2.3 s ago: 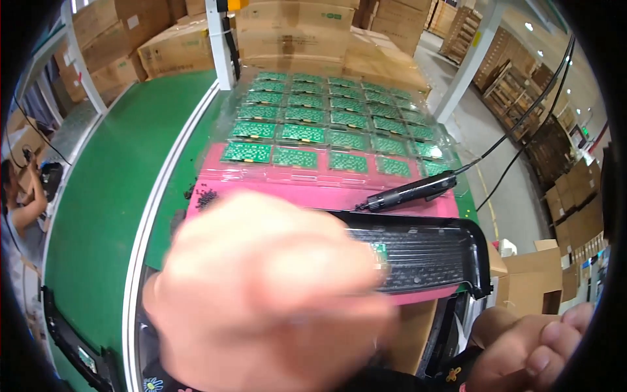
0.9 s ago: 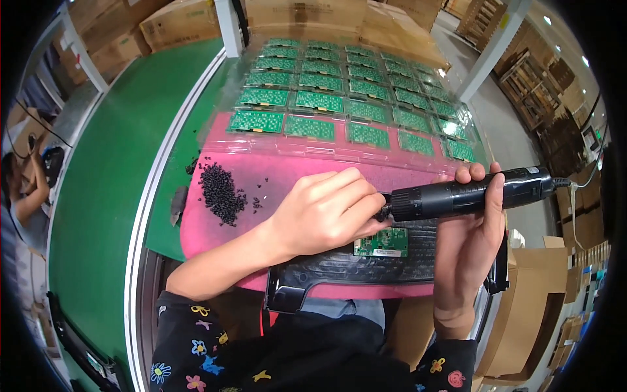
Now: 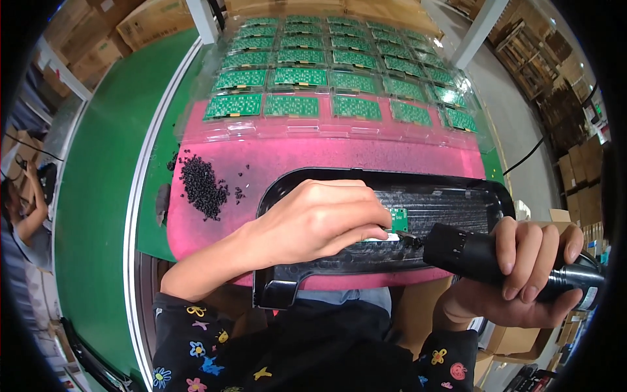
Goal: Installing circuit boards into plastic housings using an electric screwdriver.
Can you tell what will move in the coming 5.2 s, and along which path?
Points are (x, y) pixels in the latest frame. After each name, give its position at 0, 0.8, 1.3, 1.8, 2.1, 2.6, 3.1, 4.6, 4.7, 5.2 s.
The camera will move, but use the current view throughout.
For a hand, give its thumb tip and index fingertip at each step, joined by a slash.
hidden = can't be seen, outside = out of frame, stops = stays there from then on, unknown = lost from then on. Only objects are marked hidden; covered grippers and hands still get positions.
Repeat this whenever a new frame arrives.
black electric screwdriver: (505, 263) (502, 229) (487, 193) (484, 179) (484, 193) (451, 237) (449, 192) (451, 216) (453, 220) (435, 227)
left hand: (376, 232)/(379, 219) (359, 207)/(360, 200) (359, 231)/(356, 216) (345, 238)/(350, 221) (349, 233)/(349, 217) (365, 233)/(364, 215) (351, 195)/(346, 183) (365, 223)/(361, 205) (367, 224)/(366, 205) (359, 183)/(352, 179)
right hand: (577, 295)/(571, 244) (552, 253)/(535, 206) (502, 185)/(479, 164) (480, 175)/(459, 157) (502, 190)/(476, 162) (537, 299)/(523, 227) (485, 196)/(443, 159) (565, 224)/(528, 170) (564, 230)/(528, 177) (461, 245)/(435, 197)

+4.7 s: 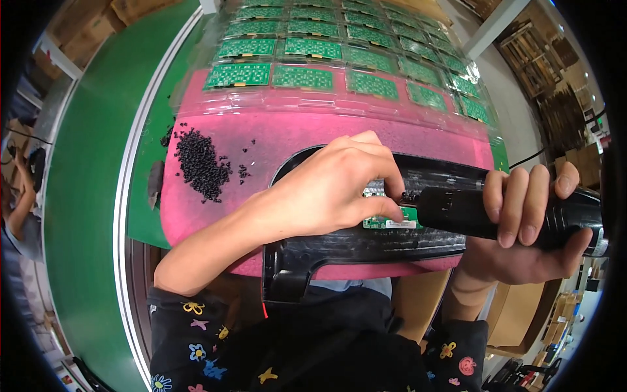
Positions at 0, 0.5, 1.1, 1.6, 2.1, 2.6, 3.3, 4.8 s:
black electric screwdriver: (502, 216) (482, 222) (473, 227) (496, 238) (512, 245) (513, 206) (461, 137) (461, 127)
black plastic housing with circuit board: (390, 212) (390, 212) (390, 212) (390, 212) (390, 212) (386, 212) (419, 209) hidden
left hand: (389, 211)/(389, 190) (381, 165)/(375, 161) (375, 168)/(373, 157) (365, 208)/(369, 196) (385, 231)/(399, 199) (360, 232)/(389, 175) (352, 189)/(377, 138) (212, 127)/(203, 103)
right hand: (587, 235)/(564, 180) (510, 242)/(475, 188) (473, 287)/(436, 206) (540, 291)/(516, 208) (572, 282)/(555, 216) (521, 213)/(497, 179) (491, 131)/(479, 134) (401, 285)/(401, 286)

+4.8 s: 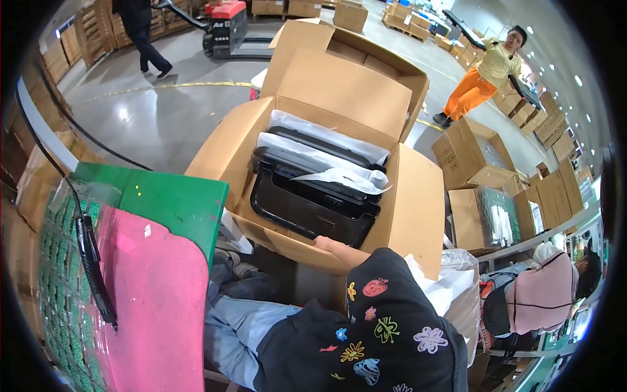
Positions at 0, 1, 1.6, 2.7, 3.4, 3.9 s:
film-covered black plastic housing: hidden hidden hidden (393, 137) (388, 140) (312, 218)
right hand: (307, 247)/(309, 244) (313, 237)/(315, 234) (309, 245)/(310, 243) (382, 84)/(393, 84) (440, 97)/(421, 83) (348, 234)/(351, 222)

